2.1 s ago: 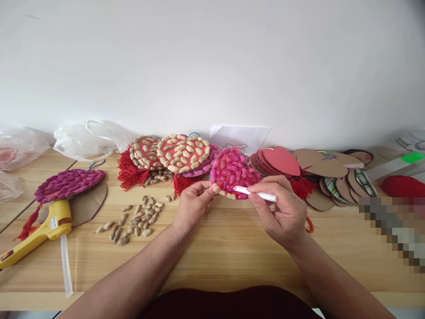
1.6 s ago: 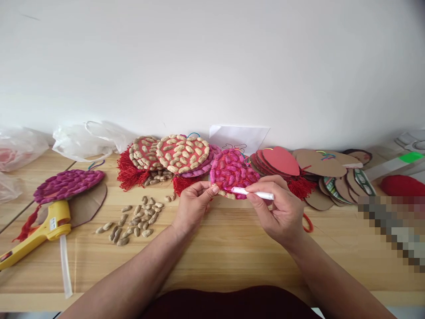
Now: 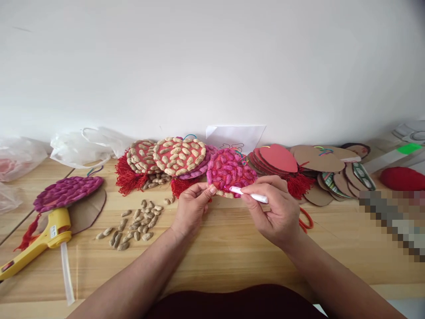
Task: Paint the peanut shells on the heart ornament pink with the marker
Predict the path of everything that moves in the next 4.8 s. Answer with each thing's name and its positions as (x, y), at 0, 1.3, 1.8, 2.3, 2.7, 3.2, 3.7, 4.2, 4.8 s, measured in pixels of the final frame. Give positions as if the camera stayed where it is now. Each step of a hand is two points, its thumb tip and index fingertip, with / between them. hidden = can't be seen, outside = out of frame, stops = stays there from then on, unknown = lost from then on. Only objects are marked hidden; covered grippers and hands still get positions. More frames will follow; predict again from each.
pink peanut-shell heart ornament: (230, 173) (230, 172) (230, 172) (232, 172) (233, 173) (231, 172) (229, 170) (229, 175) (232, 187)
white marker with pink tip: (247, 194) (246, 197) (252, 193) (255, 188) (256, 185) (252, 186) (249, 192) (252, 189) (261, 185)
left hand: (219, 186)/(215, 189) (219, 185)/(215, 188) (220, 189)/(215, 187) (221, 191)/(218, 188) (222, 191)/(218, 188) (221, 190)/(218, 188) (216, 185)/(214, 185) (219, 185)/(215, 190) (226, 192)/(223, 192)
right hand: (246, 195)/(244, 192) (248, 197)/(245, 195) (250, 195)/(248, 191) (253, 191)/(251, 187) (256, 188)/(253, 186) (253, 188)/(250, 186) (249, 193)/(246, 190) (251, 192)/(249, 189) (259, 187)/(258, 184)

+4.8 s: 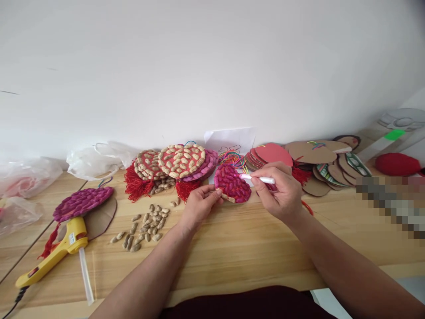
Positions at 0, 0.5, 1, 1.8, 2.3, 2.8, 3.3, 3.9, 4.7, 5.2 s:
pink peanut-shell heart ornament: (232, 184) (233, 188) (234, 192) (233, 189) (234, 188) (234, 188) (232, 175) (225, 164) (226, 166) (228, 167)
white marker with pink tip: (256, 178) (287, 168) (273, 176) (274, 177) (282, 174) (282, 173) (288, 167) (269, 184) (256, 193) (252, 193)
left hand: (226, 189)/(224, 191) (229, 193)/(223, 199) (229, 193)/(224, 200) (228, 191)/(222, 198) (229, 194)/(222, 201) (228, 195)/(223, 200) (225, 189)/(222, 190) stops
right hand: (254, 180)/(253, 177) (287, 159)/(288, 165) (270, 172)/(273, 178) (269, 171)/(274, 178) (278, 167)/(282, 173) (278, 167)/(284, 174) (286, 162)/(287, 165) (269, 181)/(268, 182) (253, 193)/(252, 193) (250, 193)/(249, 193)

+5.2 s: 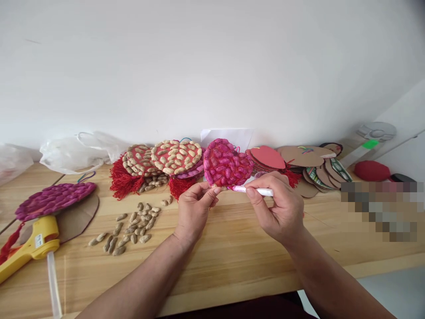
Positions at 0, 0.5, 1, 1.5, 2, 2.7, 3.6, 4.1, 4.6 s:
pink peanut-shell heart ornament: (226, 164) (226, 163) (227, 163) (224, 161) (226, 162) (224, 163) (224, 162) (218, 162) (217, 158)
white marker with pink tip: (251, 191) (255, 187) (254, 188) (259, 184) (253, 187) (251, 186) (252, 182) (246, 181) (252, 180)
left hand: (221, 187)/(217, 187) (220, 186)/(216, 188) (221, 187)/(216, 188) (219, 184)/(214, 187) (219, 187)/(215, 186) (220, 186)/(215, 186) (218, 185)/(214, 186) (216, 183)/(213, 185) (213, 181)/(210, 181)
right hand: (249, 190)/(248, 190) (253, 188)/(252, 188) (253, 187)/(252, 188) (257, 184)/(257, 185) (253, 188)/(251, 187) (252, 187)/(250, 187) (250, 182)/(251, 180) (245, 182)/(246, 181) (251, 181)/(251, 179)

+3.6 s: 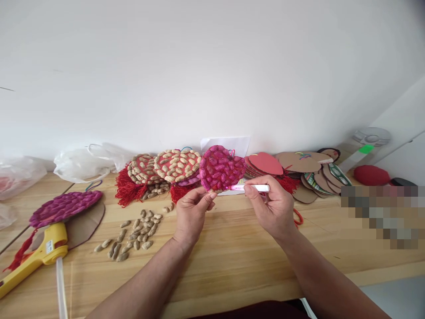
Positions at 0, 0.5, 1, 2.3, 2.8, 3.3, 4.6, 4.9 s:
pink peanut-shell heart ornament: (221, 169) (216, 169) (215, 166) (212, 166) (209, 167) stops
white marker with pink tip: (248, 188) (242, 188) (248, 186) (244, 192) (246, 190) (244, 195) stops
right hand: (246, 188)/(247, 186) (241, 189)/(242, 187) (246, 188)/(247, 185) (245, 194)/(244, 190) (247, 192)/(246, 188) (242, 197)/(242, 192) stops

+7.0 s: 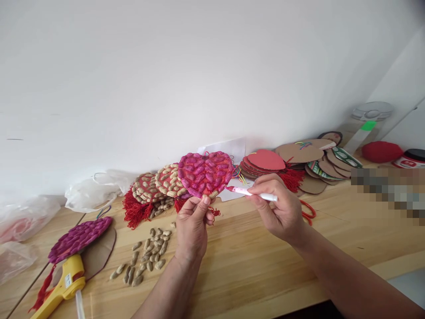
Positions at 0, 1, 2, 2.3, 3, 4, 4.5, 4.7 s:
white marker with pink tip: (253, 193) (254, 190) (253, 196) (254, 194) (257, 191) (252, 200) (250, 204) (257, 195)
right hand: (253, 197)/(251, 193) (255, 194)/(253, 190) (253, 201)/(250, 196) (255, 198)/(252, 193) (257, 196)/(255, 193) (253, 205)/(250, 199) (252, 209)/(247, 203) (258, 202)/(255, 197)

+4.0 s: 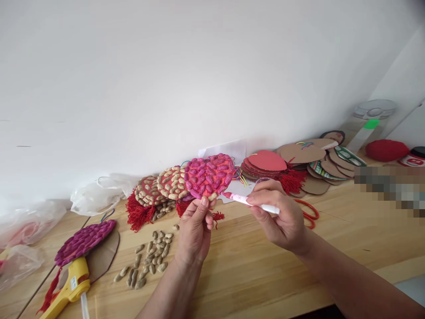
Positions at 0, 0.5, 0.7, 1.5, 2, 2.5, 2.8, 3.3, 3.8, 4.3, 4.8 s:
pink peanut-shell heart ornament: (209, 176) (210, 177) (210, 176) (214, 178) (215, 178) (215, 179) (216, 179) (216, 178) (216, 179) stops
white marker with pink tip: (252, 202) (250, 206) (257, 196) (254, 204) (255, 201) (258, 200) (259, 202) (261, 199) (259, 198) (257, 197) (254, 206)
right hand: (253, 207)/(250, 201) (252, 210)/(247, 205) (258, 204)/(254, 199) (255, 207)/(251, 202) (256, 205)/(253, 200) (259, 202)/(257, 198) (259, 206)/(255, 201) (261, 204)/(259, 199) (259, 201)/(257, 196) (258, 200)/(255, 197) (253, 207)/(250, 206)

